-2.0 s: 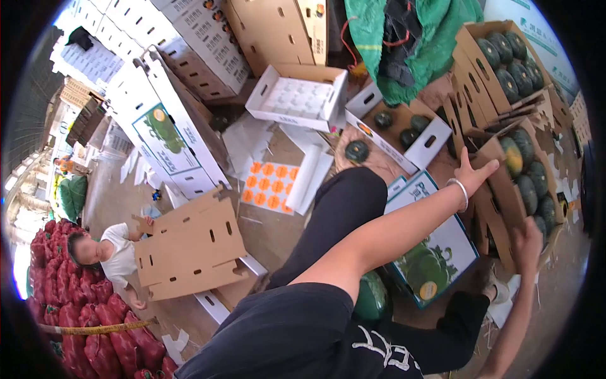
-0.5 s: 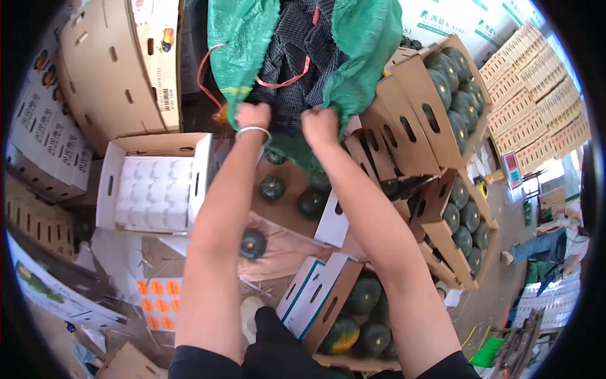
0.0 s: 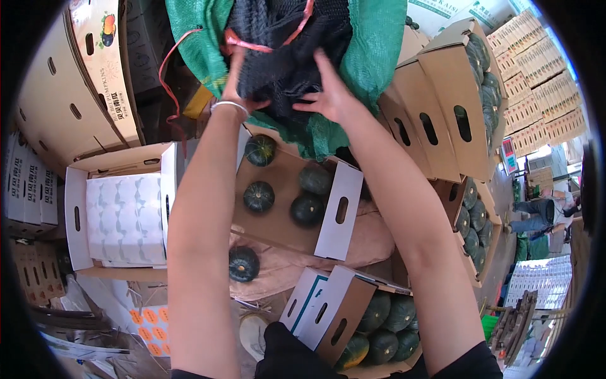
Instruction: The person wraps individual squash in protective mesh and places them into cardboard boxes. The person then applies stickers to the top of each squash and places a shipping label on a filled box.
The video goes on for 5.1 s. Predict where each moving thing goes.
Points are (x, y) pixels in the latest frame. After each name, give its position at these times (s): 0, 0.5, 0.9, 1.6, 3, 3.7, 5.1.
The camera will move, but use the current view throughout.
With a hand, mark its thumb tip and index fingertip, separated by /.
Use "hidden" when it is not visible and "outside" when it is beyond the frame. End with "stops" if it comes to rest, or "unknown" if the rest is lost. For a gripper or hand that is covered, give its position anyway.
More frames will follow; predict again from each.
bundle of black mesh sleeves: (279, 76) (263, 178) outside outside outside stops
green squash with orange patch: (352, 351) (352, 351) (352, 351) (352, 351) (352, 351) (354, 373) outside
left hand: (239, 49)/(260, 59) (256, 176)/(271, 168) outside outside outside outside/(321, 378) outside
right hand: (320, 48)/(309, 62) (370, 195)/(317, 176) outside outside outside (377, 365)/(386, 355) outside

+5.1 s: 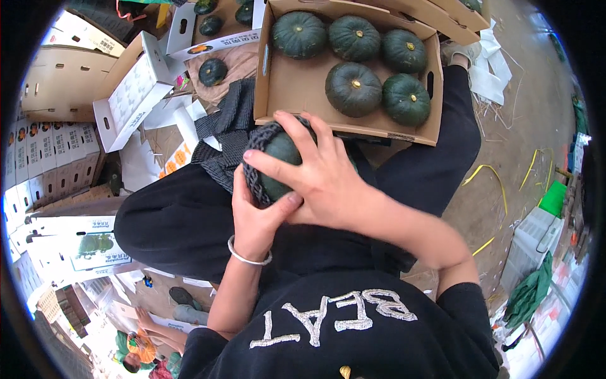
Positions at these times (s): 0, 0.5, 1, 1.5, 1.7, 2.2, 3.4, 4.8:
green squash with orange patch: (281, 163) (290, 79) (300, 83) (300, 83) (300, 83) (300, 83) (300, 83) (287, 83)
dark green squash: (353, 88) (353, 88) (353, 88) (353, 88) (353, 88) (353, 88) (330, 171) (345, 89)
black foam mesh sleeve: (275, 161) (287, 79) (301, 83) (301, 83) (301, 83) (301, 83) (301, 83) (287, 85)
black foam mesh sleeve: hidden (284, 143) (310, 171) (330, 187) (332, 210) (346, 233) (336, 171) (342, 89)
left hand: (299, 195)/(267, 155) (283, 163)/(286, 137) (291, 166)/(298, 164) (302, 166)/(309, 159) (326, 186)/(314, 131) (306, 175)/(312, 142) (291, 170)/(315, 154) (316, 96)/(315, 57)
right hand: (288, 201)/(256, 152) (279, 107)/(266, 67) (325, 151)/(323, 124) (353, 186)/(341, 160) (342, 191)/(330, 159) (369, 243)/(368, 227) (385, 156)/(365, 115) (337, 110)/(327, 68)

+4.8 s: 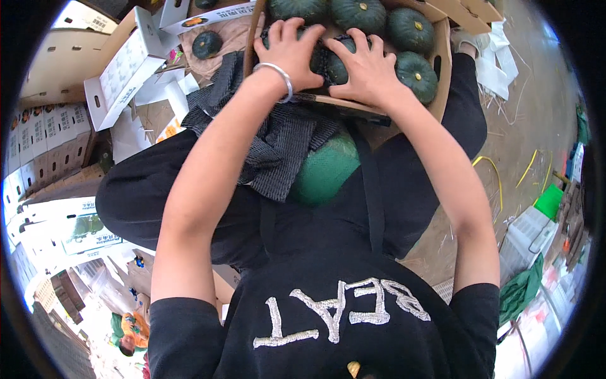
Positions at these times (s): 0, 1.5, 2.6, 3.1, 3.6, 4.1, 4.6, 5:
dark green squash: (348, 64) (373, 68) (373, 68) (373, 68) (373, 68) (355, 65) stops
dark green squash: (415, 78) (415, 78) (382, 165) (379, 150) (377, 141) (422, 82) (415, 88) (415, 88)
black foam mesh sleeve: (346, 64) (373, 69) (373, 69) (373, 69) (373, 69) (356, 65) stops
black foam mesh sleeve: hidden (360, 180) (381, 143) (377, 150) (366, 138) (419, 82) (415, 88) (415, 88)
black foam mesh sleeve: hidden hidden hidden hidden hidden hidden (313, 123) (343, 137)
left hand: (317, 71)/(318, 30) (349, 155)/(355, 103) (335, 98)/(358, 94) (359, 175)/(340, 111) (379, 181)/(330, 96) (364, 93)/(381, 62) (303, 138)/(312, 115) (328, 145)/(323, 112)
right hand: (338, 87)/(330, 43) (379, 183)/(382, 159) (417, 110)/(409, 125) (389, 192)/(405, 111) (354, 183)/(366, 117) (403, 105)/(403, 63) (369, 152)/(368, 135) (369, 134)/(372, 96)

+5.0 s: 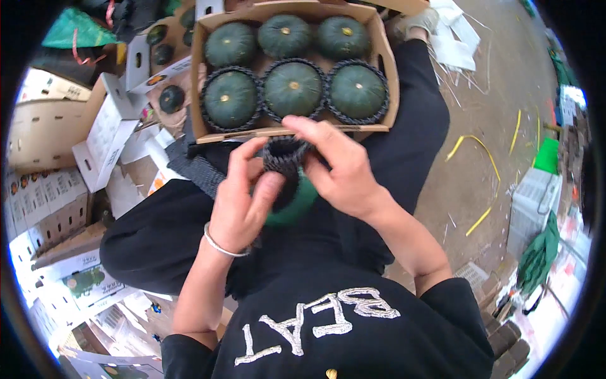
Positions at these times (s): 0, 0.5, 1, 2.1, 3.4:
dark green squash: (231, 45) (231, 45) (231, 45) (223, 44) (247, 165)
black foam mesh sleeve: (282, 166) (270, 171) (257, 175) (238, 56) (237, 166)
left hand: (273, 176)/(263, 146) (271, 166)/(284, 161) (230, 151)/(233, 122) (220, 64)/(222, 70) (239, 196)/(219, 142)
right hand: (308, 155)/(292, 121) (298, 148)/(298, 135) (299, 172)/(302, 154) (252, 19)/(255, 19) (280, 210)/(269, 115)

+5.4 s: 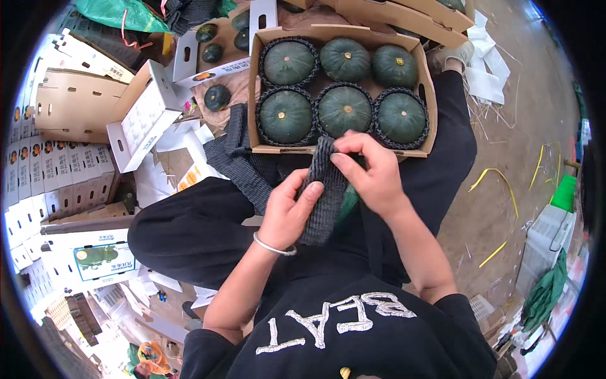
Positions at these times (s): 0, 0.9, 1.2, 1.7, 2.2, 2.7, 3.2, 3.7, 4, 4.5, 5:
dark green squash: (345, 60) (345, 60) (341, 60) (334, 154) (323, 159) (340, 142) (336, 66) (341, 62) stops
black foam mesh sleeve: (323, 191) (363, 144) (342, 72) (331, 138) (323, 158) (331, 140) (334, 67) (341, 63) stops
black foam mesh sleeve: hidden hidden hidden hidden hidden hidden hidden hidden (324, 180) (334, 199) (328, 225)
left hand: (316, 185)/(320, 176) (338, 162)/(335, 144) (318, 67)/(317, 70) (283, 123)/(316, 114) (306, 177)/(296, 135) (339, 159)/(303, 111) (305, 81)/(309, 47) (293, 173)/(293, 162) (316, 189)/(318, 169) (330, 189)/(330, 189) (340, 194)/(336, 152)
right hand: (335, 163)/(338, 147) (405, 98)/(397, 102) (356, 43)/(362, 40) (364, 97)/(353, 108) (353, 188)/(348, 119) (343, 173)/(331, 115) (333, 89)/(319, 54) (350, 146)/(352, 123) (344, 188)/(342, 143) (348, 168)/(356, 150) (351, 195)/(345, 179)

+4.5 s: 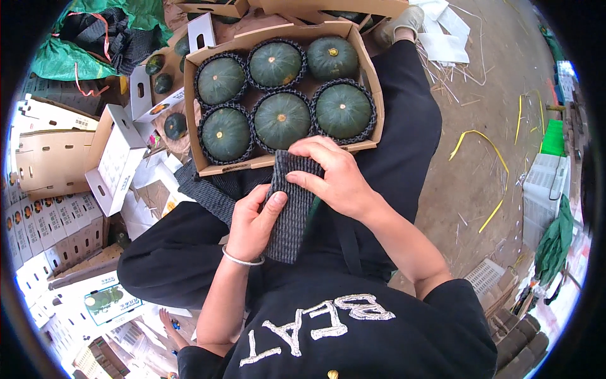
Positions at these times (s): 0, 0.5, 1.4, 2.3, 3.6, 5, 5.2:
brown cardboard squash box: (282, 93) (282, 93) (282, 93) (282, 93) (282, 93) (299, 81) (295, 82)
dark green squash: (276, 64) (276, 64) (276, 64) (276, 64) (273, 63) (285, 44) (285, 44)
dark green squash: (331, 58) (331, 58) (337, 62) (301, 191) (335, 59) (342, 33) (342, 33)
black foam mesh sleeve: (276, 65) (276, 65) (276, 65) (276, 65) (273, 63) (285, 46) (285, 46)
black foam mesh sleeve: (290, 206) (282, 234) (341, 68) (302, 191) (334, 61) (342, 34) (342, 34)
left hand: (284, 196)/(287, 195) (288, 202)/(277, 159) (321, 59)/(316, 66) (291, 211)/(281, 171) (298, 82)/(296, 49) (197, 216)/(175, 199) (198, 216)/(177, 201)
right hand: (295, 172)/(300, 151) (294, 202)/(288, 185) (336, 38)/(342, 33) (316, 216)/(311, 150) (330, 84)/(311, 47) (398, 55)/(394, 46) (381, 40)/(375, 30)

